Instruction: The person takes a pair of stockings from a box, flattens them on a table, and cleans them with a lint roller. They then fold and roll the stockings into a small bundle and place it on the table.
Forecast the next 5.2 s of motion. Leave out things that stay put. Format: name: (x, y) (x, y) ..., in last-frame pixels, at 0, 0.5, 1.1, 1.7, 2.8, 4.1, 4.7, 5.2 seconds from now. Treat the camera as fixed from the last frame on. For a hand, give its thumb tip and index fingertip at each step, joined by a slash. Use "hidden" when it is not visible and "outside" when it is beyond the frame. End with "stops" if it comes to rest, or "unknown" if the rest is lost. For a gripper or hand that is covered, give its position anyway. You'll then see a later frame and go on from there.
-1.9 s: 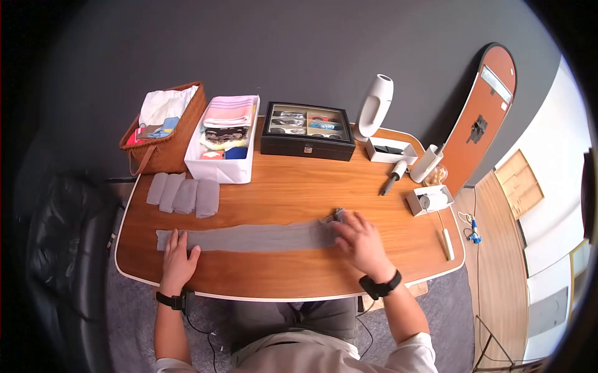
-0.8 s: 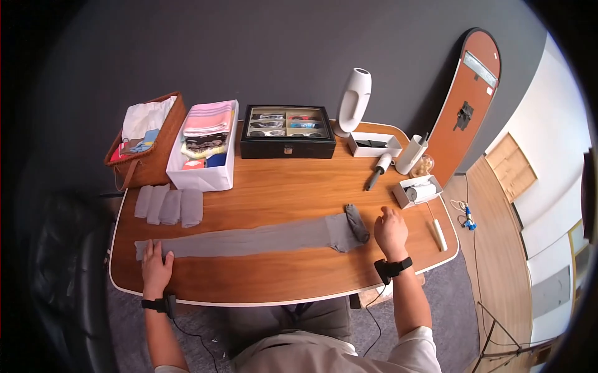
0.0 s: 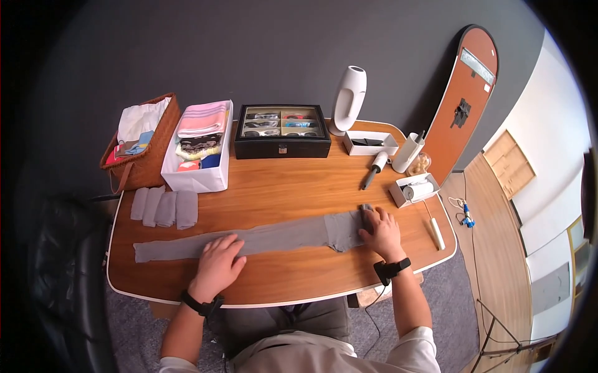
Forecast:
gray stockings: (262, 239) (266, 238) (274, 238) (296, 243) (297, 243) (290, 251) (286, 253) (281, 255)
left hand: (242, 259)/(241, 242) (245, 263)/(244, 249) (247, 264)/(244, 251) (246, 256)/(246, 248) (250, 247)/(246, 246) (221, 271)/(216, 266) (194, 267)/(188, 263) (177, 277)/(173, 271)
right hand: (365, 226)/(370, 212) (374, 229)/(376, 220) (386, 229)/(392, 227) (378, 240)/(385, 221) (358, 241)/(358, 228) (340, 240)/(340, 238) (334, 241)/(336, 233) (342, 242)/(340, 237)

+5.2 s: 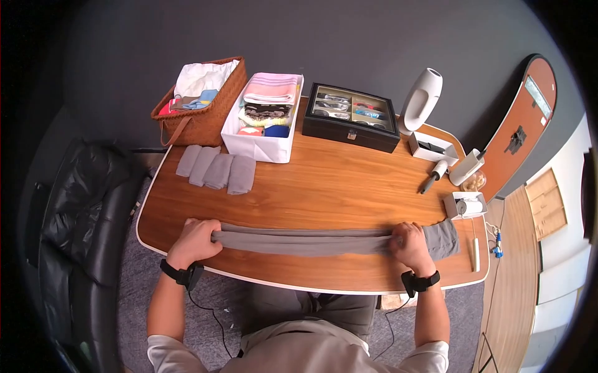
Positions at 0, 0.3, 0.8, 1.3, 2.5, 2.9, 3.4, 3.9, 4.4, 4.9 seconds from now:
gray stockings: (336, 242) (334, 237) (326, 236) (333, 239) (369, 237) (371, 235) (365, 235) (339, 236) (331, 237) (340, 238)
large white lint roller: (470, 207) (470, 207) (470, 207) (470, 207) (470, 207) (470, 207) (470, 207) (472, 204) (368, 191) (224, 215)
left hand: (219, 243)/(214, 236) (214, 229)/(212, 224) (205, 229)/(206, 223) (206, 224)/(209, 226) (235, 220)/(212, 202) (226, 222)/(205, 201) (251, 229)/(232, 205) (219, 210)/(202, 198) (214, 209)/(195, 195) (213, 210)/(195, 195)
right hand: (395, 241)/(394, 235) (394, 233)/(395, 231) (413, 249)/(423, 230) (424, 250)/(434, 231) (412, 241)/(427, 224) (427, 238)/(442, 224) (466, 237)/(473, 230) (477, 241)/(478, 242) (397, 225)/(404, 221) (260, 225)/(268, 217)

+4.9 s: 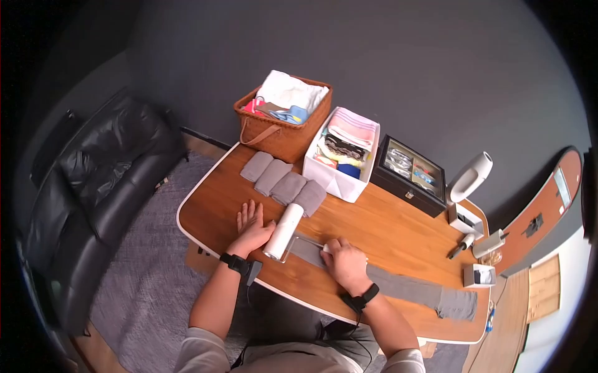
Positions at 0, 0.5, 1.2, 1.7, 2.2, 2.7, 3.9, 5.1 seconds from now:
gray stockings: (383, 282) (356, 272) (376, 281) (389, 286) (358, 278) (380, 281) (392, 282) (378, 271)
large white lint roller: (285, 232) (330, 251) (348, 260) (322, 242) (387, 280) (355, 261) (380, 270) (423, 294)
right hand: (323, 253)/(332, 248) (368, 273)/(374, 267) (386, 283)/(391, 276) (361, 272)/(366, 267) (421, 300)/(425, 290) (396, 283)/(400, 275) (416, 293)/(420, 286) (452, 316)/(454, 308)

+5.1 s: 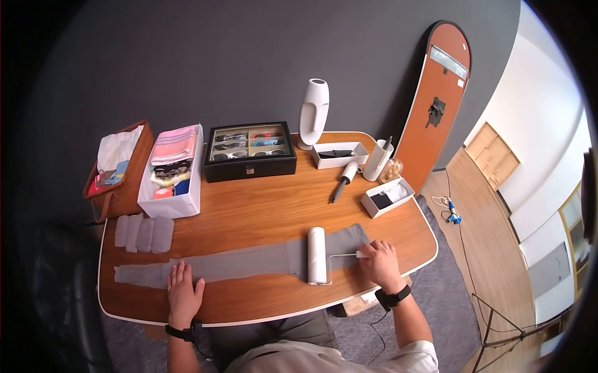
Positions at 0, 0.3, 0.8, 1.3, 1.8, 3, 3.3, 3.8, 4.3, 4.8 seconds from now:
gray stockings: (252, 261) (251, 261) (258, 261) (258, 259) hidden (237, 265) stops
large white lint roller: (318, 256) (298, 256) (355, 250) (337, 247) (364, 243) (358, 235) (292, 253) (329, 244) (336, 242) (317, 241)
left hand: (201, 282)/(188, 267) (285, 292)/(275, 265) (299, 292)/(295, 270) (306, 294)/(305, 272) unknown
right hand: (366, 259)/(362, 252) (347, 256)/(346, 249) (395, 251)/(393, 247) (378, 244)/(375, 240) (404, 241)/(401, 240) (399, 236)/(395, 235) (341, 238)/(336, 238) (370, 236)/(368, 234) (377, 239)/(373, 237) (361, 237)/(358, 237)

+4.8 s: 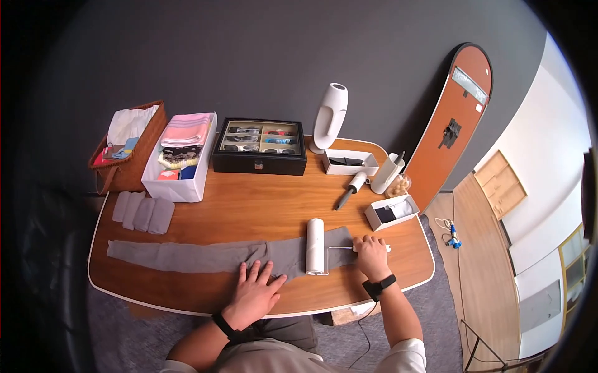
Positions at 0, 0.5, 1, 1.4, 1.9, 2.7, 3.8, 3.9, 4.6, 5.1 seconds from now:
gray stockings: (234, 256) (239, 256) (232, 257) (232, 257) (228, 257) (213, 259) (251, 259) stops
large white lint roller: (316, 246) (363, 251) (393, 224) (398, 208) stops
left hand: (277, 296)/(284, 277) (278, 296)/(285, 277) (277, 296)/(283, 277) (277, 296)/(284, 277) (278, 296)/(284, 277) (279, 295)/(285, 275) (181, 271)/(172, 251) (178, 267)/(169, 248) (193, 272)/(184, 249) (292, 297)/(294, 270)
right hand: (360, 249)/(357, 248) (399, 262)/(397, 261) (410, 254)/(410, 251) (409, 245)/(411, 245) (409, 238)/(412, 237) (405, 244)/(411, 238) (369, 247)/(375, 246) (373, 247)/(382, 246) (358, 252)/(364, 240) (360, 254)/(370, 255)

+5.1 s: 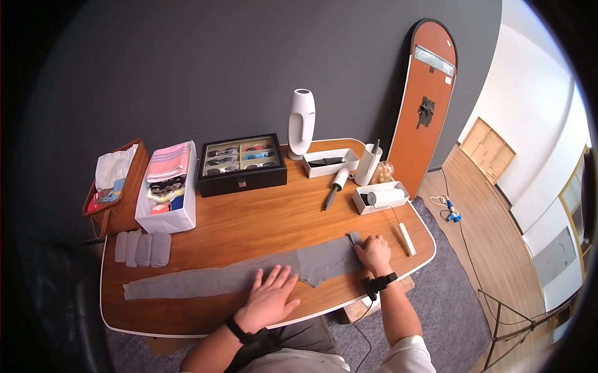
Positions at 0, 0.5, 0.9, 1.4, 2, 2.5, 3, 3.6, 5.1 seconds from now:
gray stockings: (250, 272) (253, 274) (248, 274) (239, 277) (238, 279) (232, 281) (229, 280) (226, 282) (225, 281)
left hand: (297, 302)/(294, 276) (320, 293)/(317, 269) (317, 296)/(314, 273) (317, 299)/(313, 274) (309, 300)/(306, 276) (307, 301)/(303, 279) (304, 300)/(300, 277) (298, 299)/(292, 276) (280, 293)/(272, 270)
right hand: (357, 248)/(366, 246) (350, 246)/(357, 237) (352, 250)/(363, 250) (349, 252)/(360, 246) (341, 252)/(355, 251) (324, 260)/(330, 245) (320, 263)/(337, 258) (308, 260)/(315, 245) (290, 271)/(298, 263)

